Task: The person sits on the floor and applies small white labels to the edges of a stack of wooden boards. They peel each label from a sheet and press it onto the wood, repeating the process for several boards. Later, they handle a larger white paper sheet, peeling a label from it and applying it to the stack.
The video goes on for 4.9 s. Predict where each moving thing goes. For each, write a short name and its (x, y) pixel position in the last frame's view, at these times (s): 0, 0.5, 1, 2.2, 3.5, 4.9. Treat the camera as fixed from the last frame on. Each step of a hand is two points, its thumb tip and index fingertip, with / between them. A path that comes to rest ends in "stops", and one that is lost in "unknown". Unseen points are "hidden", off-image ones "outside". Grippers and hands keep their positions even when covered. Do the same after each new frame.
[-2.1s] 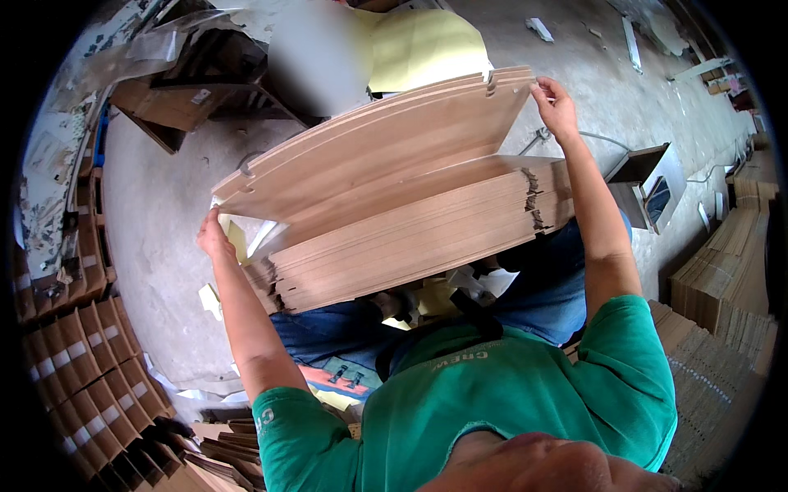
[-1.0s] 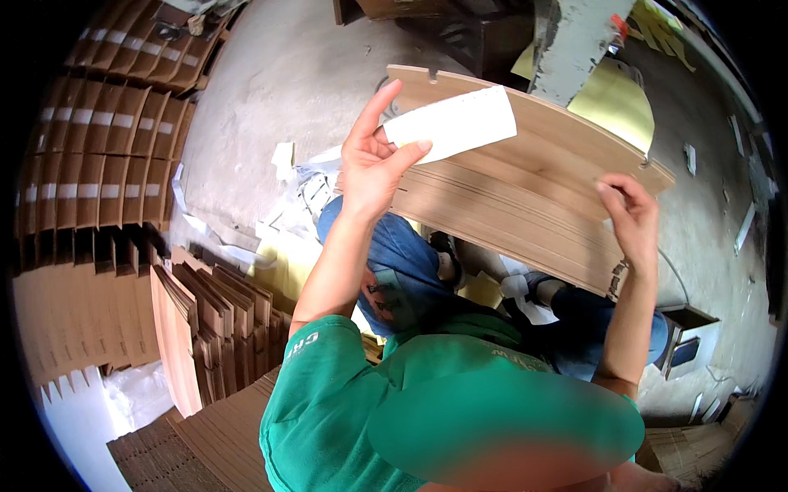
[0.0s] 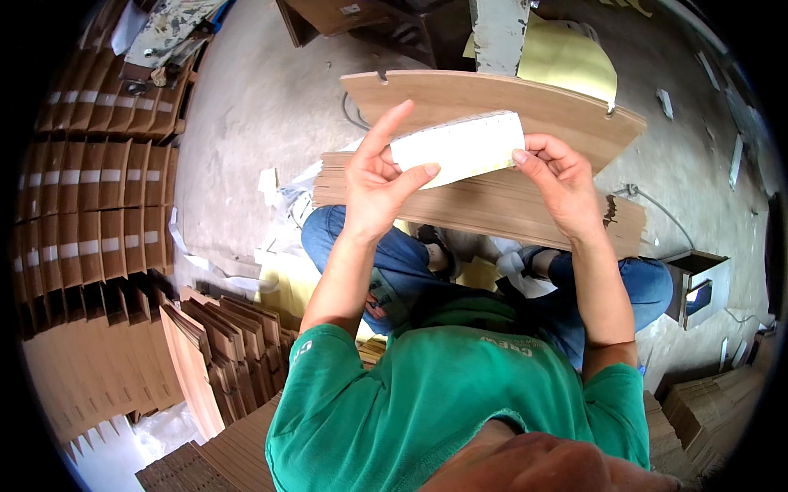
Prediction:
small white sticker sheet with yellow backing: (458, 148) (464, 158) (471, 169) (473, 194) (388, 108) (332, 118)
thin bunch of notched wooden boards: (505, 105) (505, 105) (505, 105) (505, 105) (506, 121) (500, 115)
left hand: (436, 168)/(409, 106) (452, 169)/(439, 124) (465, 181)/(438, 110) (477, 208)/(485, 154) (366, 117)/(356, 91) (331, 93)/(331, 98)
right hand: (519, 157)/(510, 149) (529, 168)/(515, 157) (530, 163)/(523, 154) (506, 203)/(498, 184) (630, 137)/(628, 132) (636, 152)/(637, 123)

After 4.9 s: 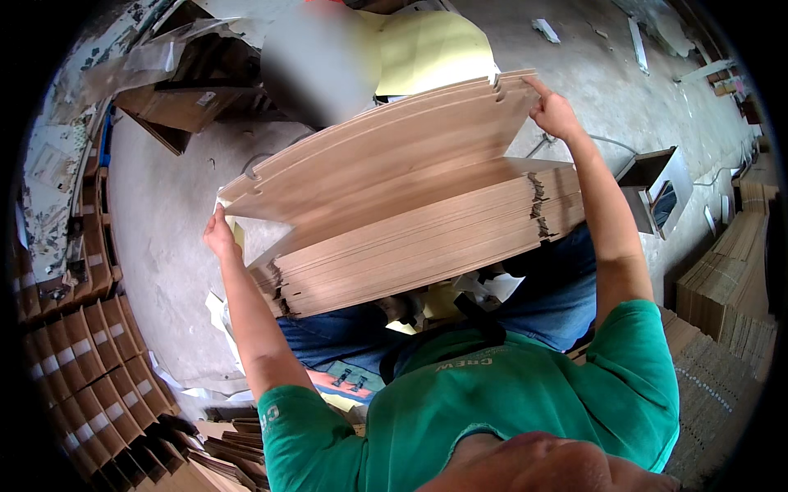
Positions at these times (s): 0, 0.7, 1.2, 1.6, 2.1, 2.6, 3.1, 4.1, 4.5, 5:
small white sticker sheet with yellow backing: (234, 228) (236, 222) (236, 223) (235, 233) (223, 227) (353, 255) (368, 255) (227, 211) (233, 205) (227, 216)
thin bunch of notched wooden boards: (382, 150) (381, 148) (380, 145) (376, 148) (353, 167) (353, 167) (353, 167) (379, 145) (380, 146) (377, 140)
left hand: (221, 205)/(224, 209) (219, 194)/(229, 204) (221, 195)/(226, 204) (220, 208)/(220, 213) (231, 253)/(211, 244) (354, 257)/(336, 240) (364, 249)/(349, 230) (210, 194)/(221, 206) (215, 198)/(229, 207) (228, 219)/(221, 215)
right hand: (538, 107)/(526, 78) (521, 84)/(536, 67) (522, 91)/(534, 77) (528, 84)/(539, 74) (543, 154)/(542, 145) (386, 220)/(368, 214) (406, 230)/(384, 221) (513, 76)/(522, 75) (529, 90)/(528, 70) (525, 81)/(528, 58)

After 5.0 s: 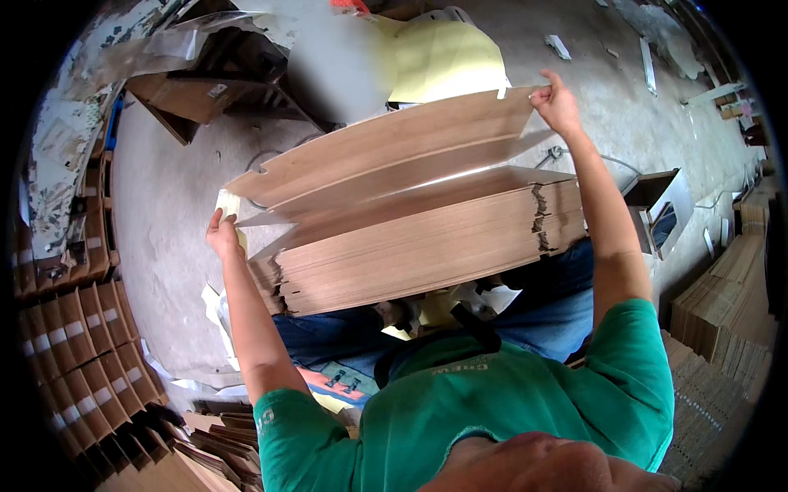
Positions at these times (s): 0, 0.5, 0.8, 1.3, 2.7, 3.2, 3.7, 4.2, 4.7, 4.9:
small white sticker sheet with yellow backing: (230, 209) (289, 257) (315, 238) (280, 211) (272, 329) (428, 214) (467, 33) hidden hidden hidden
thin bunch of notched wooden boards: (388, 145) (384, 150) (371, 155) (371, 155) hidden hidden hidden hidden hidden hidden
thick stack of wooden boards: (416, 244) (416, 244) (410, 245) (400, 200) (389, 176) stops
left hand: (231, 213)/(224, 207) (363, 283)/(331, 262) (397, 257)/(357, 236) (365, 220)/(319, 203) (334, 385)/(287, 349) (373, 328)/(352, 300) (258, 405)/(251, 401) (300, 406)/(298, 410) (330, 333)/(306, 350) (292, 337)/(290, 334)
right hand: (536, 97)/(540, 74) (524, 83)/(537, 71) (549, 88)/(553, 76) (461, 217)/(457, 164) (291, 325)/(259, 270) (460, 195)/(453, 117) (481, 24)/(486, 23) (494, 44)/(495, 35) (586, 127)/(586, 120) (569, 130)/(571, 127)

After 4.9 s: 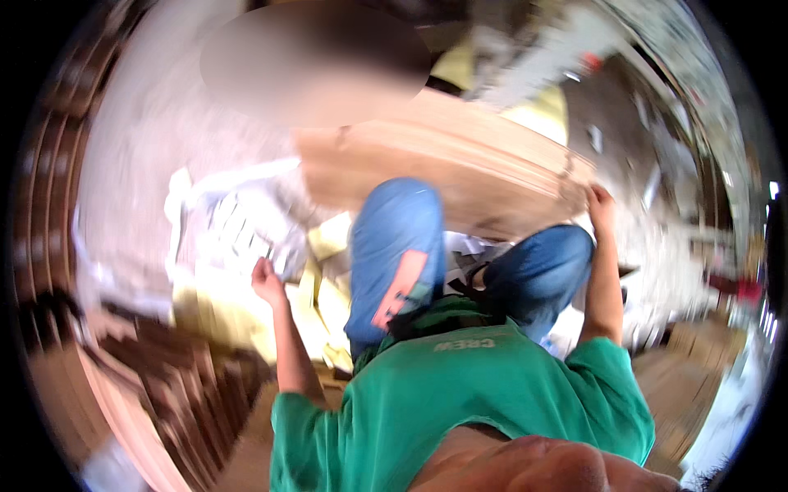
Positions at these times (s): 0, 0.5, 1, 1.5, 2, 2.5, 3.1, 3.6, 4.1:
large yellow backing sheet: (536, 117) (536, 117) (524, 92) (528, 99) stops
large white sheet of warning labels: hidden (549, 67) (549, 67) (559, 120) (594, 119) (682, 197) (670, 276) (557, 254) (540, 267)
white warning label: hidden hidden hidden hidden hidden hidden (628, 230) (538, 244) (531, 261)
left hand: (267, 260)/(263, 258) (432, 93)/(423, 81) (458, 123)/(440, 107) (458, 124)/(443, 103) (451, 127)/(436, 105) (493, 159)/(483, 131) (572, 185)/(571, 154) (474, 204)/(469, 184) (487, 240)/(493, 186)
right hand: (589, 189)/(589, 188) (565, 118)/(566, 122) (546, 101)/(547, 96) (556, 137)/(548, 148) (592, 144)/(603, 144) (694, 222)/(700, 223) (683, 296)/(690, 257) (594, 221)/(596, 199) (574, 237)/(574, 219)

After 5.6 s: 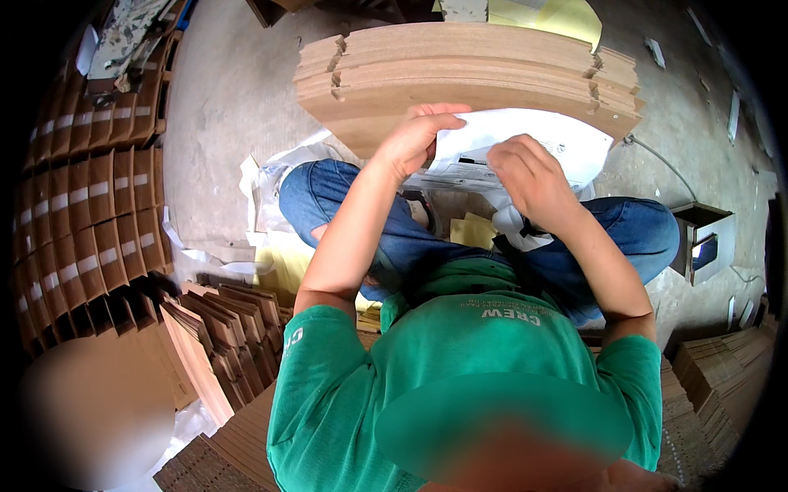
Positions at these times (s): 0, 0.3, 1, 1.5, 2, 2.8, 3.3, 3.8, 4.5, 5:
large white sheet of warning labels: (511, 157) (480, 169) (532, 204) (530, 202) (527, 195) (527, 187) (523, 190) (501, 200) (606, 199) (726, 229)
white warning label: (542, 160) (569, 143) (587, 145) (576, 149) (592, 148) (599, 137) (593, 133) (600, 136) stops
left hand: (459, 122)/(472, 115) (452, 135)/(461, 124) (559, 161)/(554, 159) (549, 154)/(542, 161) (556, 154)/(549, 144) (574, 155)/(575, 129) (551, 150)/(550, 128) (456, 102)/(461, 108) (568, 5)/(565, 25) (584, 36)/(582, 41)
right hand: (503, 172)/(500, 162) (585, 151)/(590, 145) (599, 159)/(604, 159) (594, 161)/(598, 160) (593, 153)/(595, 150) (601, 136)/(607, 136) (598, 135)/(598, 132) (600, 144)/(602, 143) (609, 334)/(623, 266) (708, 287)/(706, 288)

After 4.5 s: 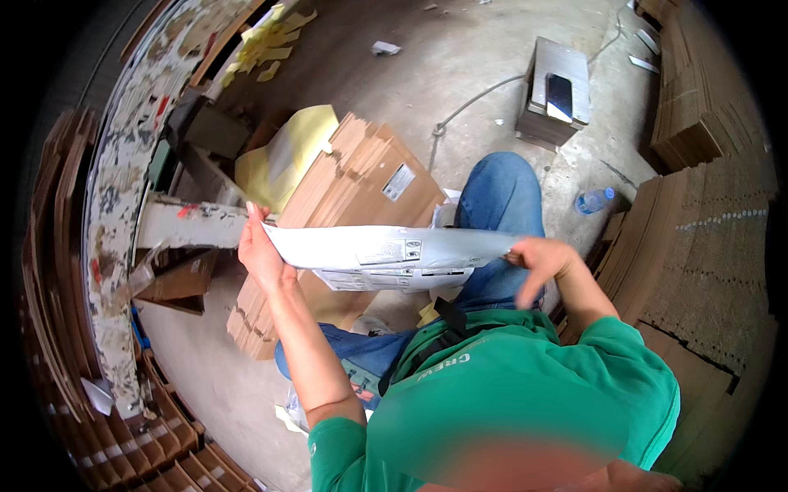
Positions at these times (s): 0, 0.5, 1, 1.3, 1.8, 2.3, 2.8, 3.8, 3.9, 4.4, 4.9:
large white sheet of warning labels: (388, 255) (541, 60) (546, 79) (557, 90) (516, 67) hidden hidden hidden hidden hidden hidden
clear plastic bag of labels: (306, 415) (306, 415) (306, 415) (306, 415) (306, 415) (311, 421) (310, 428) (319, 414) (321, 412) (321, 411) (332, 401)
left hand: (252, 204)/(269, 208) (264, 222)/(274, 214) (263, 409)/(269, 404) (329, 422)/(336, 421) (370, 409)/(370, 409) (370, 408)/(349, 423) (359, 413)/(350, 423) (389, 403)/(391, 407) (387, 399)/(389, 402) (382, 399)/(370, 404) (382, 407)/(389, 403)
right hand: (524, 291)/(480, 242) (591, 107)/(593, 107) (588, 129)/(592, 124) (573, 110)/(576, 111) (564, 133)/(569, 140) (529, 117)/(536, 123) (528, 114)/(534, 119) (517, 104)/(523, 107) (514, 103)/(521, 106) (504, 95)/(511, 97) (500, 89)/(506, 91)

